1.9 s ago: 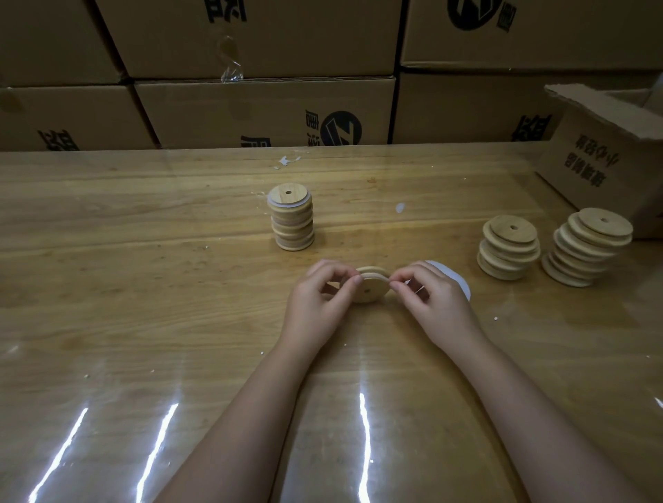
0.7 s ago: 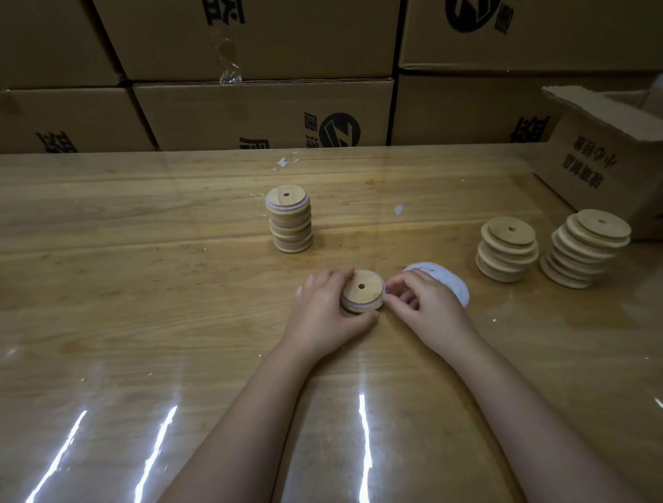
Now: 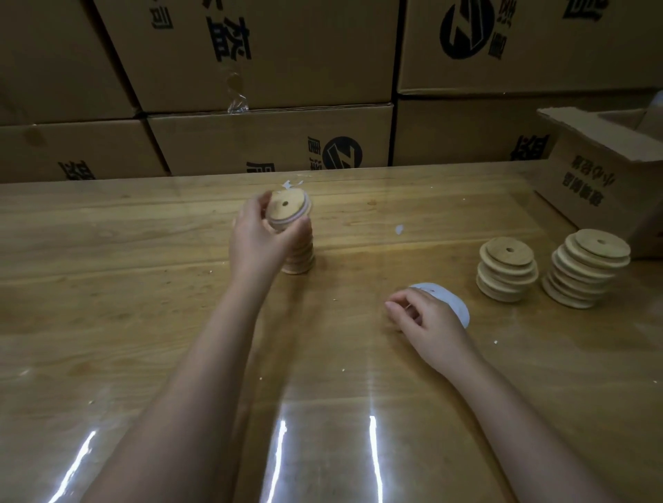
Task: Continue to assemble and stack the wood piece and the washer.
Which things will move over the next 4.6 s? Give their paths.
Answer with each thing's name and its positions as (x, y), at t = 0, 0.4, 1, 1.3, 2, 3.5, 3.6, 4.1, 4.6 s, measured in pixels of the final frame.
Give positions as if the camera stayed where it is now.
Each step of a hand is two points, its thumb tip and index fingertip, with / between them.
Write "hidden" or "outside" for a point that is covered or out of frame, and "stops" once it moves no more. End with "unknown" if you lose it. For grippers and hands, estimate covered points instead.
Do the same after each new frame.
round wooden lid: (508, 254) (508, 254) (508, 254) (508, 254) (504, 254) (365, 301) (366, 300) (362, 293) (361, 289)
left hand: (307, 217)/(269, 190) (302, 223)/(269, 197) (355, 303)/(362, 300) (367, 323)/(373, 322) (368, 323)/(372, 323) (345, 292)/(355, 285) (346, 293)/(354, 284) (355, 304)/(352, 288) (354, 306)/(350, 293)
right hand: (388, 304)/(385, 309) (388, 302)/(387, 312) (392, 302)/(387, 310) (417, 288)/(407, 285) (498, 282)/(503, 255) (394, 312)/(374, 293) (396, 311)/(375, 293) (425, 290)/(412, 269) (452, 305)/(445, 287)

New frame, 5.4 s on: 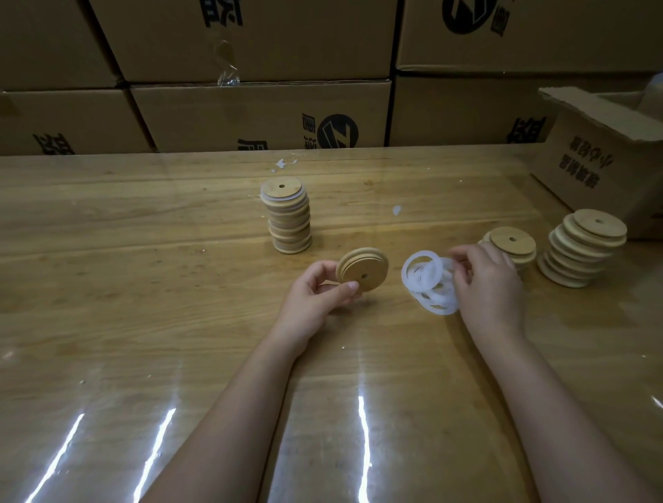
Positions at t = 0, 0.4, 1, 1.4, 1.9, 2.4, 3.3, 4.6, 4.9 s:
round wooden lid: (363, 270) (364, 271) (364, 272) (358, 267) (368, 281) (373, 280) stops
white ring washer: hidden (425, 280) (425, 249) (405, 275) (395, 286) (374, 294) stops
left hand: (356, 286)/(352, 272) (358, 287)/(353, 273) (355, 285)/(353, 272) (348, 279)/(348, 268) (359, 286)/(363, 261) (360, 287)/(372, 274) (360, 282)/(360, 282) (352, 281)/(354, 278) (349, 278)/(353, 278)
right hand: (461, 266)/(454, 254) (437, 284)/(425, 279) (424, 268)/(425, 265) (411, 271)/(402, 265) (404, 266)/(397, 264) (376, 281)/(381, 280) (386, 277)/(388, 283) (394, 279)/(397, 278) (393, 277)/(395, 279)

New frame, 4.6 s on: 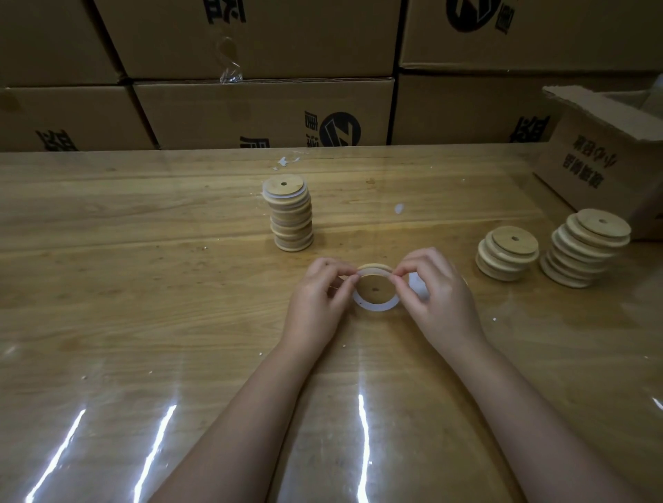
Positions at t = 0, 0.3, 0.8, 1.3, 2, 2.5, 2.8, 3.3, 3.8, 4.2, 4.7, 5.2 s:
round wooden lid: (375, 283) (375, 283) (378, 282) (379, 281) (361, 284) (363, 284) (364, 282) stops
left hand: (353, 279)/(356, 276) (351, 276)/(354, 276) (355, 281)/(359, 284) (355, 280)/(357, 286) (363, 292)/(365, 263) (367, 287)/(367, 269) (366, 287)/(364, 266) (368, 290)/(367, 269) stops
right hand: (395, 277)/(399, 276) (395, 275)/(396, 277) (401, 277)/(398, 278) (401, 272)/(399, 276) (384, 293)/(386, 295) (391, 289)/(389, 288) (391, 285)/(391, 285) (394, 290)/(393, 286) (390, 285)/(390, 283) (394, 285)/(393, 285) (402, 283)/(398, 280) (391, 286)/(394, 281)

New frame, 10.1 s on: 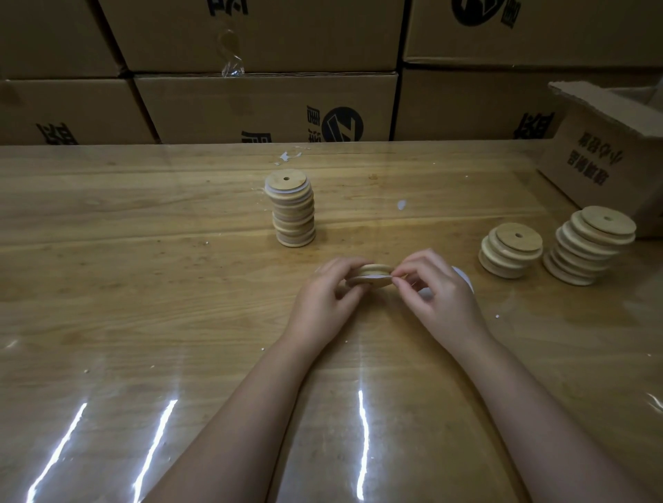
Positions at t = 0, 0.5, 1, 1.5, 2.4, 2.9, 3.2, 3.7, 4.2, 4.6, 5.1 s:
round wooden lid: (370, 275) (369, 277) (369, 276) (369, 279) (366, 280) (369, 279) (366, 274) (376, 274) (368, 275) (370, 273) (343, 246)
white ring washer: (370, 277) (369, 282) (369, 277) (369, 280) (366, 282) (369, 280) (366, 275) (376, 276) (368, 276) (370, 274) (344, 248)
left hand: (364, 286)/(373, 264) (367, 289)/(372, 269) (367, 287)/(367, 268) (370, 288)/(371, 266) (368, 285)/(361, 262) (374, 290)/(369, 268) (363, 281)/(360, 264) (352, 265)/(365, 270) (344, 260)/(354, 259) (359, 281)/(357, 253) (330, 251)/(324, 235)
right hand: (396, 279)/(396, 277) (389, 279)/(389, 279) (399, 276)/(397, 275) (398, 281)/(395, 281) (393, 284)/(392, 284) (396, 281)/(397, 281) (392, 280)/(392, 281) (402, 270)/(400, 272) (392, 272)/(387, 260) (395, 268)/(389, 259) (392, 275)/(383, 271)

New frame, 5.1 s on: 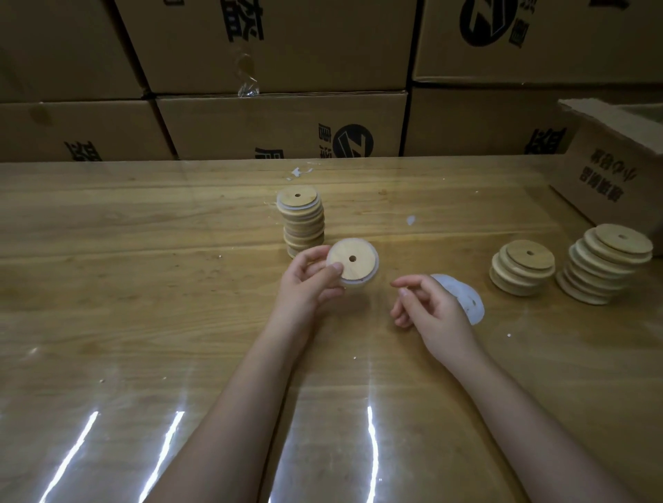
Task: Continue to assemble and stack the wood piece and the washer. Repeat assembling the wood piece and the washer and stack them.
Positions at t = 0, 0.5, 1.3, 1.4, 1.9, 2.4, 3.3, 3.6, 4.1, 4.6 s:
round wooden lid: (352, 261) (292, 178) (298, 190) stops
white ring washer: (353, 263) (292, 180) (298, 192) stops
round wooden lid: (527, 257) (527, 257) (527, 257) (527, 257) (527, 257) (516, 256) (408, 275) (386, 281) (374, 268) (375, 268)
left hand: (339, 266)/(333, 250) (277, 173)/(270, 174) (314, 227)/(318, 237) (345, 248)/(348, 263) (370, 287)/(360, 305) (375, 291)/(367, 309) (374, 280)/(379, 305) (369, 275)/(378, 299) (367, 284)/(365, 279) (368, 284)/(364, 276)
right hand: (400, 291)/(392, 287) (393, 299)/(384, 303) (392, 300)/(383, 305) (392, 300)/(384, 304) (484, 273)/(484, 251) (512, 281)/(506, 252) (422, 289)/(415, 266) (400, 301)/(393, 282) (438, 287)/(444, 266) (470, 293)/(463, 278)

